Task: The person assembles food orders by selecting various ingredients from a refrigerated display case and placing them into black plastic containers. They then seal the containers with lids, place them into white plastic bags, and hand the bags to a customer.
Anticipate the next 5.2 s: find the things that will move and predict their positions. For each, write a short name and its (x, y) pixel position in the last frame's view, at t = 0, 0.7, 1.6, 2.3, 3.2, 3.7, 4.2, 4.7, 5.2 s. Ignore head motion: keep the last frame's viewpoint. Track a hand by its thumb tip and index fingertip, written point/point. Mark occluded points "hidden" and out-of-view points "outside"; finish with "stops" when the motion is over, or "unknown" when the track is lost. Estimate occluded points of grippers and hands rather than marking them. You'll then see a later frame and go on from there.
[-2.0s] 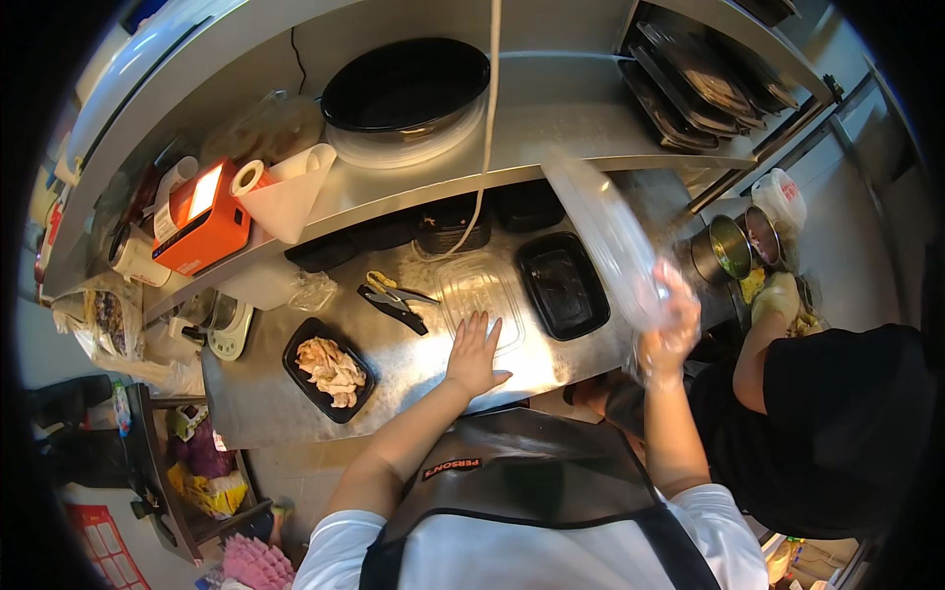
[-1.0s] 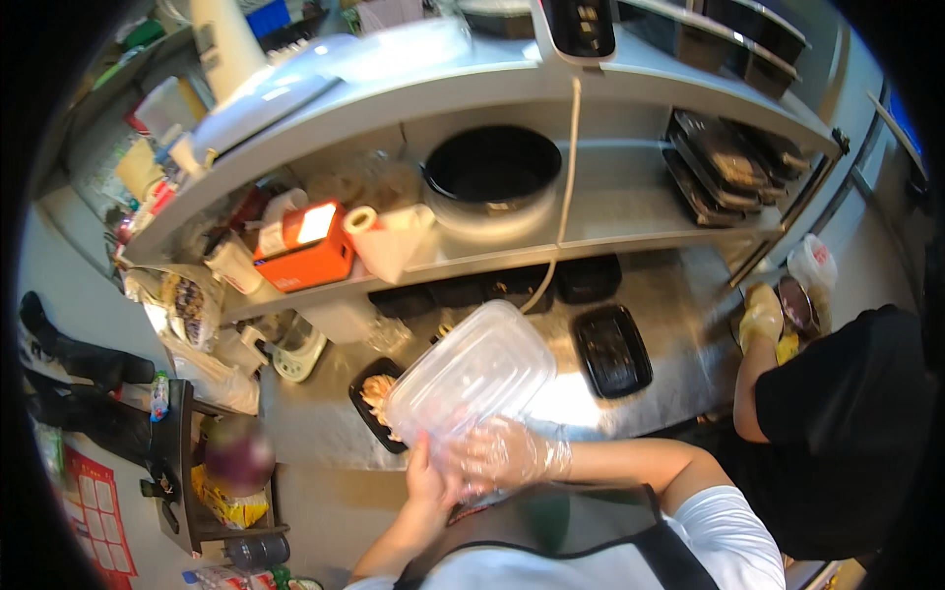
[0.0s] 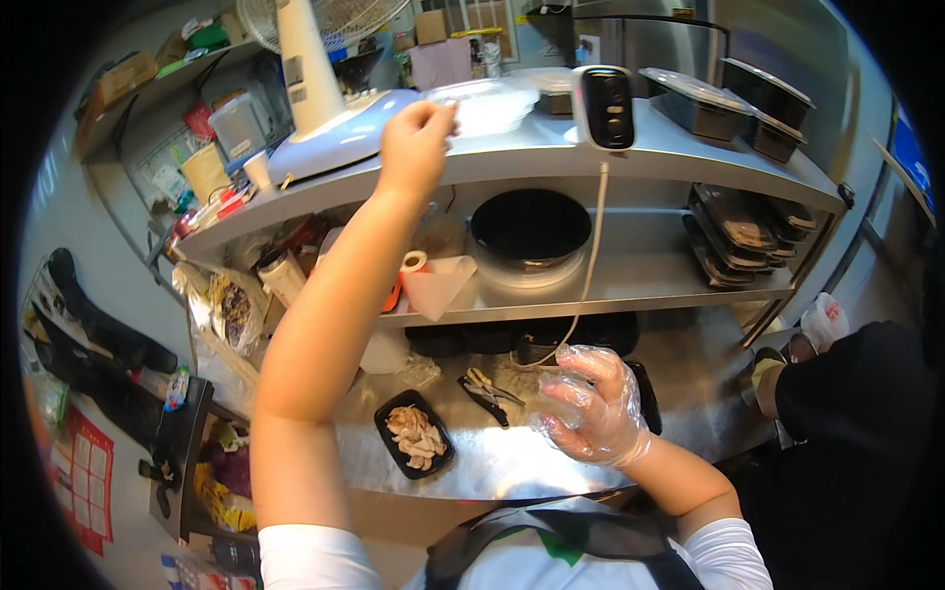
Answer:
black container of chicken: (415, 435) (415, 435) (463, 458) (588, 490) (562, 559) outside outside outside (592, 589)
short order receipt: hidden (331, 246) (433, 355) (657, 325) (780, 441) (799, 514) (817, 566) (823, 565) (849, 551)
left hand: (450, 104)/(451, 129) (331, 256)/(329, 249) (447, 373)/(465, 352) (676, 296)/(712, 329) (788, 493)/(776, 492) (801, 561)/(782, 576) outside unknown
right hand: (548, 416)/(549, 387) (476, 452)/(478, 439) (502, 456)/(509, 460) (554, 525)/(542, 534) (516, 542)/(509, 535) (524, 588)/outside outside (543, 585)/(538, 580) (545, 575)/(546, 586)

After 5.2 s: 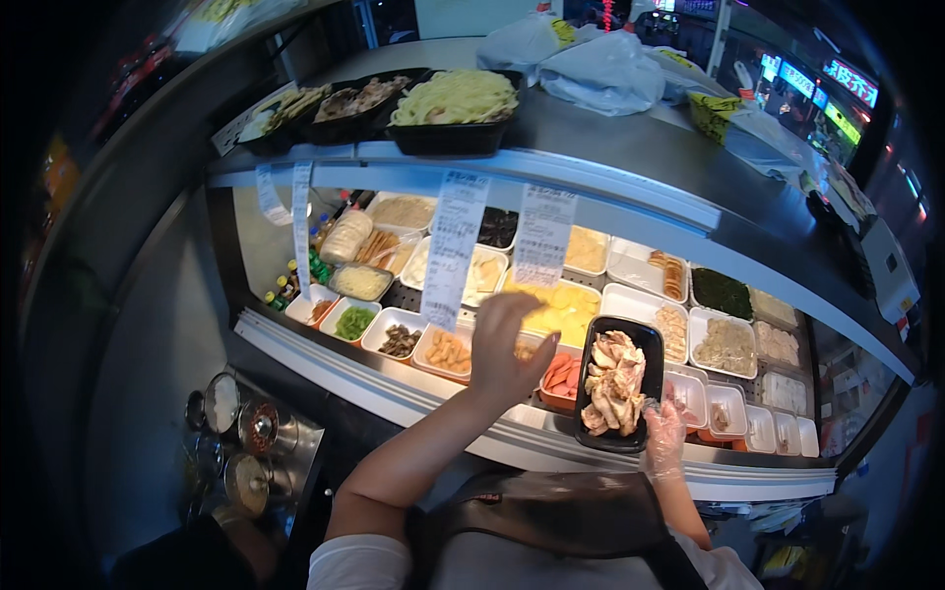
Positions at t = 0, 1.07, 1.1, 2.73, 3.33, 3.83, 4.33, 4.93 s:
black container of chicken: (619, 383) (415, 414) (415, 414) (412, 411) (475, 386) (398, 415) (379, 347) (406, 301)
left hand: (548, 330)/(538, 304) (378, 444)/(398, 426) (378, 444)/(399, 425) (368, 428)/(389, 416) (411, 402)/(442, 387) (358, 453)/(376, 431) (351, 387)/(365, 368) (376, 323)/(395, 313)
right hand: (646, 411)/(645, 400) (535, 400)/(530, 401) (537, 403)/(532, 402) (664, 381)/(663, 370) (730, 422)/(731, 407) (575, 336)/(570, 317) (506, 242)/(511, 222) (502, 237)/(505, 233)

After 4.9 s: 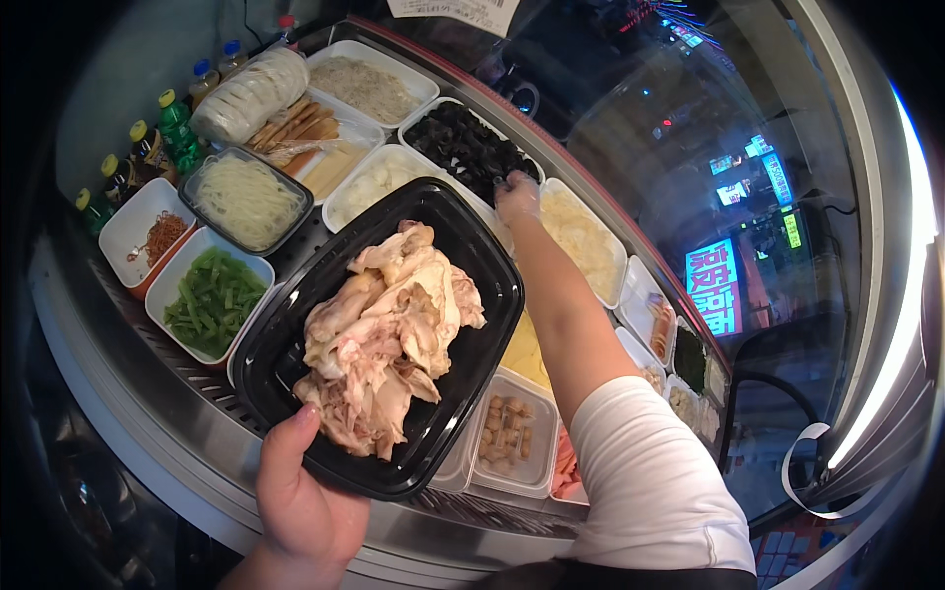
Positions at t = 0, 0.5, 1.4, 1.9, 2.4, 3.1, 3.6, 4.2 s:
black container of chicken: (378, 338) (350, 321) (350, 333) (337, 323) (343, 327) (346, 335) (353, 346) (319, 322)
handful of black wood ear mushrooms: (503, 180) (512, 173) (380, 281) (364, 346) (320, 360) (375, 360) (385, 370) (349, 353)
left hand: (292, 406)/(332, 346) (271, 352)/(315, 308) (274, 337)/(316, 308) (258, 345)/(298, 305) (263, 350)/(303, 310) (260, 356)/(302, 307) (259, 351)/(315, 302) (235, 351)/(273, 303)
right hand: (498, 188)/(505, 184) (515, 173)/(512, 165) (372, 300)/(354, 282) (368, 367)/(338, 323) (356, 356)/(352, 314) (547, 164)/(499, 208) (514, 218)/(475, 190) (561, 132)/(560, 140)

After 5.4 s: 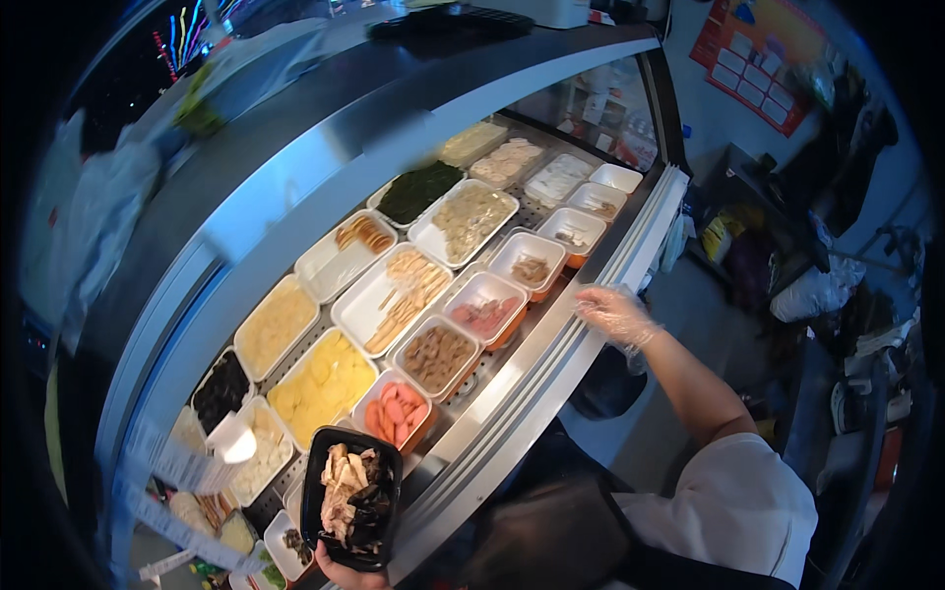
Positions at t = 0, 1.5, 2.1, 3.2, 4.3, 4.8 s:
black container of chicken: (351, 497) (454, 389) (458, 389) hidden (475, 365) (493, 338)
handful of black wood ear mushrooms: (371, 512) (477, 406) (480, 408) hidden (503, 376) (517, 347)
small clear tub lid: (571, 230) (571, 230) (570, 236) (526, 261) (515, 260) (515, 260)
left hand: (315, 540)/(326, 510) (430, 413)/(430, 396) (431, 418)/(431, 397) unknown
right hand: (581, 306)/(577, 298) (527, 241)/(517, 247) (541, 233)/(537, 234) (504, 252)/(488, 249) (577, 260)/(565, 259) (564, 245)/(563, 238)

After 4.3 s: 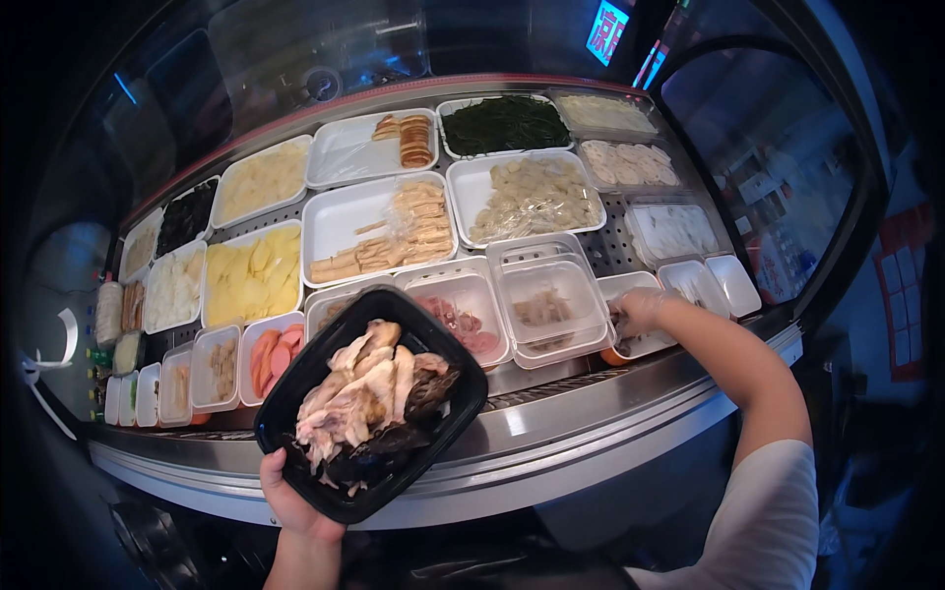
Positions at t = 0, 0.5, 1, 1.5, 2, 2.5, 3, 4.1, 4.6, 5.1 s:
black container of chicken: (371, 403) (411, 393) (387, 417) (361, 458) (332, 459) (318, 456) (339, 453) (361, 432) (362, 442) (368, 453)
handful of black wood ear mushrooms: (391, 442) (430, 429) (414, 456) (389, 497) (358, 499) (343, 497) (367, 498) (392, 467) (390, 477) (392, 498)
handful of brown meat pieces: (620, 320) (626, 304) (592, 286) (374, 443) (299, 454) (287, 438) (307, 422) (323, 425) (326, 429) (344, 432)
small pinch of brown meat pieces: hidden hidden hidden hidden hidden hidden hidden hidden (637, 270) (340, 439)
left hand: (279, 446)/(316, 402) (314, 432)/(359, 391) (313, 448)/(354, 406) (288, 481)/(340, 428) (260, 488)/(303, 434) (254, 489)/(292, 436) (250, 479)/(296, 438) (270, 488)/(306, 440) (274, 491)/(315, 443) (292, 484)/(338, 441)
right hand: (626, 339)/(614, 325) (625, 310)/(630, 301) (581, 284)/(580, 289) (414, 443)/(359, 418) (385, 433)/(281, 417) (332, 401)/(282, 378) (381, 399)/(338, 342) (613, 308)/(607, 296) (628, 274)/(630, 274) (382, 467)/(350, 427)

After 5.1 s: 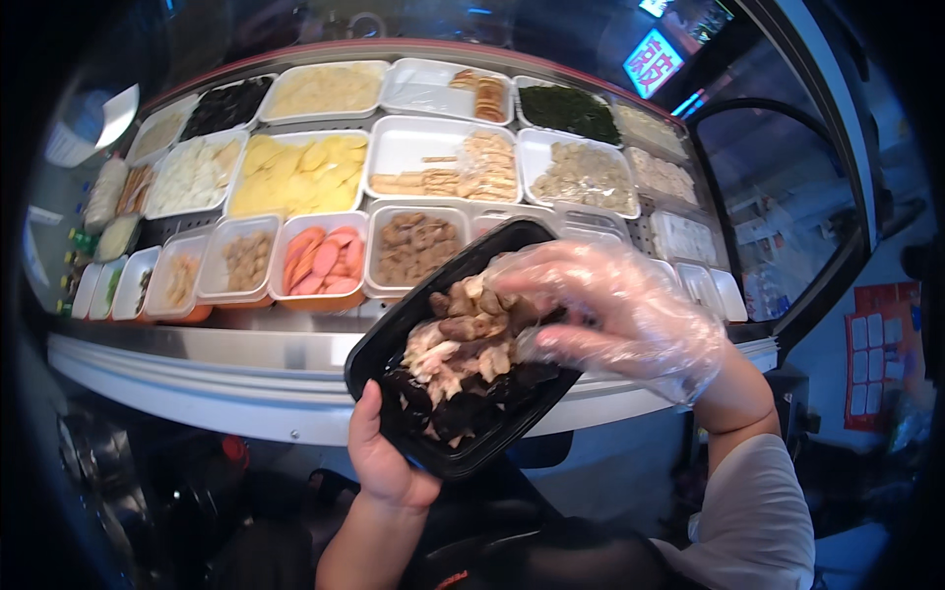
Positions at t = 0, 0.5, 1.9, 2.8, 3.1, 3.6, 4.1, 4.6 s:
black container of chicken: (470, 348) (396, 389) hidden hidden hidden hidden hidden hidden
handful of black wood ear mushrooms: (484, 401) (414, 442) hidden hidden hidden hidden hidden hidden
handful of brown meat pieces: (461, 316) (386, 344) hidden hidden hidden hidden hidden hidden
small pinch of brown meat pieces: (499, 302) (423, 323) hidden hidden hidden hidden hidden hidden
left hand: (365, 379)/(422, 337) (283, 434)/(335, 384) unknown
right hand: (546, 333)/(518, 289) (564, 320)/(522, 283) unknown

